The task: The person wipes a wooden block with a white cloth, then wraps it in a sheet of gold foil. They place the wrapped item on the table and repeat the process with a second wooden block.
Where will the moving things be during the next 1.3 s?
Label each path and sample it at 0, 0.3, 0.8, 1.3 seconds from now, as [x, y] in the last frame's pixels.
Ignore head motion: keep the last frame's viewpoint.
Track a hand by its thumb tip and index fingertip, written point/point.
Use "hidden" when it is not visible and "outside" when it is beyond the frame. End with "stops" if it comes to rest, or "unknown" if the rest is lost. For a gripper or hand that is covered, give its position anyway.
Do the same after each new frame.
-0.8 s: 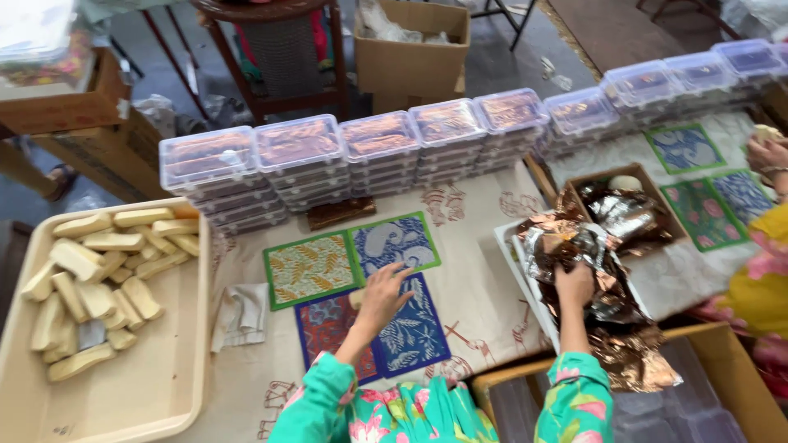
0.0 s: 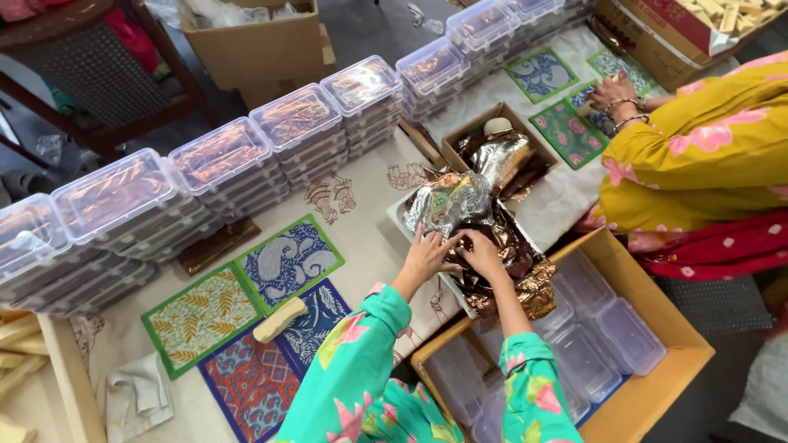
crumpled gold and silver foil: [456, 209] [449, 203] [450, 205] [438, 194]
left hand: [463, 271]/[461, 228] [455, 264]/[443, 229] [441, 238]/[430, 224] [438, 239]/[431, 233]
right hand: [458, 249]/[461, 229] [462, 253]/[460, 252] [471, 255]/[475, 231] [496, 239]/[522, 219]

